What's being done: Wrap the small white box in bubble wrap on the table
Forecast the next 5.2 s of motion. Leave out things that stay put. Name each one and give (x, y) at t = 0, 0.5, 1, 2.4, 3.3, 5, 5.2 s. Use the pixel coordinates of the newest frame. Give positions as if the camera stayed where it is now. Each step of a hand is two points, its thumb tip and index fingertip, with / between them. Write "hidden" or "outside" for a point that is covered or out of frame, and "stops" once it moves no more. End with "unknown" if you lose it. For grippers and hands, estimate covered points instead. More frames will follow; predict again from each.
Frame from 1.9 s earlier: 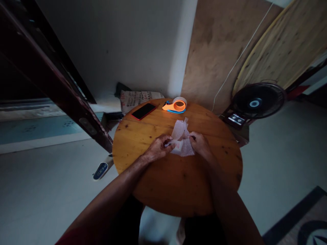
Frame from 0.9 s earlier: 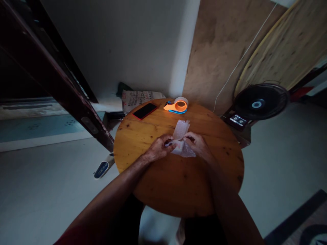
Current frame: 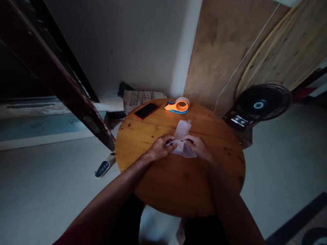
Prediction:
bubble wrap sheet: (183, 141) (183, 142) (183, 141) (180, 145) (179, 142) (183, 148) (183, 148)
left hand: (177, 146)/(175, 141) (177, 146)/(175, 141) (178, 146)/(176, 141) (172, 142)/(173, 142) (164, 139)/(168, 136) (172, 142)/(172, 141) (171, 141)/(172, 141)
right hand: (184, 141)/(182, 143) (184, 142)/(182, 143) (184, 141)/(182, 144) (183, 159)/(183, 165) (181, 153)/(177, 144) stops

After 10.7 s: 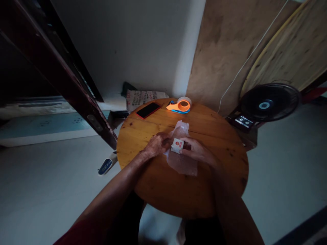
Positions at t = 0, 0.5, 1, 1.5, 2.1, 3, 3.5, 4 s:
bubble wrap sheet: (181, 150) (181, 150) (181, 151) (181, 151) (181, 151) (181, 142) (174, 142) hidden
small white box: (177, 146) (178, 146) (178, 146) (178, 146) (178, 146) (199, 131) (209, 139) (211, 138)
right hand: (180, 151)/(177, 144) (180, 151)/(177, 144) (180, 151)/(177, 145) (180, 151)/(176, 142) (180, 151)/(177, 144) (200, 135)/(200, 128) (211, 140)/(210, 137) (187, 141)/(183, 131)

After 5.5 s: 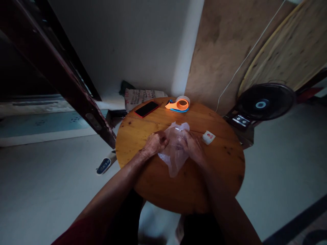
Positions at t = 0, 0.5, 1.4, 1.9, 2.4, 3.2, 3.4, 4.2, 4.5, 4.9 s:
bubble wrap sheet: (175, 147) (174, 144) (174, 141) (174, 141) (174, 143) (171, 144) (170, 144) (168, 144) stops
left hand: (167, 140)/(166, 141) (163, 137)/(162, 139) (164, 139)/(166, 132) (168, 143)/(169, 142) (169, 144)/(167, 142) (174, 155)/(176, 143) (173, 154)/(177, 142) (167, 144)/(170, 142) stops
right hand: (182, 139)/(181, 131) (185, 138)/(185, 129) (186, 141)/(184, 140) (190, 139)/(188, 135) (190, 142)/(189, 142) (181, 145)/(178, 142) (179, 146)/(176, 137) (174, 149)/(171, 138) (169, 148)/(169, 138) (171, 147)/(169, 140)

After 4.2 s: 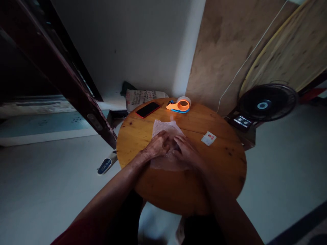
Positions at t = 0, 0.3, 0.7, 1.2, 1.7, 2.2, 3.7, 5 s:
small white box: (208, 139) (208, 139) (208, 139) (208, 139) (208, 139) (208, 139) hidden (176, 142)
left hand: (168, 145)/(171, 142) (168, 145)/(170, 145) (169, 144)/(170, 144) (167, 148)/(169, 146) (158, 157)/(160, 151) (163, 153)/(163, 146) (183, 170)/(185, 150) (166, 144)/(168, 142)
right hand: (175, 150)/(172, 139) (170, 149)/(170, 138) (172, 148)/(170, 141) (173, 146)/(171, 137) (173, 146)/(171, 138) (178, 141)/(180, 134) unknown

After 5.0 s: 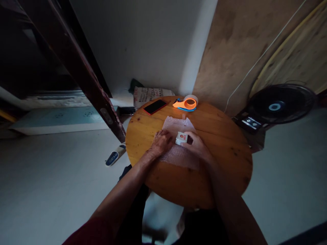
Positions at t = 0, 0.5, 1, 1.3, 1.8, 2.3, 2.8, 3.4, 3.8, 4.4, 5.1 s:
bubble wrap sheet: (179, 142) (179, 142) (179, 143) (179, 141) (181, 135) stops
left hand: (172, 140)/(174, 139) (172, 141)/(174, 138) (165, 164)/(168, 149) (167, 158)/(170, 154) (173, 139)/(174, 139) (178, 138)/(175, 135) (182, 139)/(178, 139) (183, 139)/(178, 140) (182, 137)/(177, 140) (180, 137)/(177, 139) (177, 137)/(174, 137)
right hand: (183, 144)/(183, 135) (183, 145)/(181, 134) (184, 146)/(181, 135) (184, 147)/(181, 134) (190, 139)/(186, 130) (187, 136)/(186, 139) (186, 136)/(187, 140) (186, 137)/(188, 141) (187, 135)/(189, 140) (184, 139)/(182, 140) (182, 141)/(181, 140)

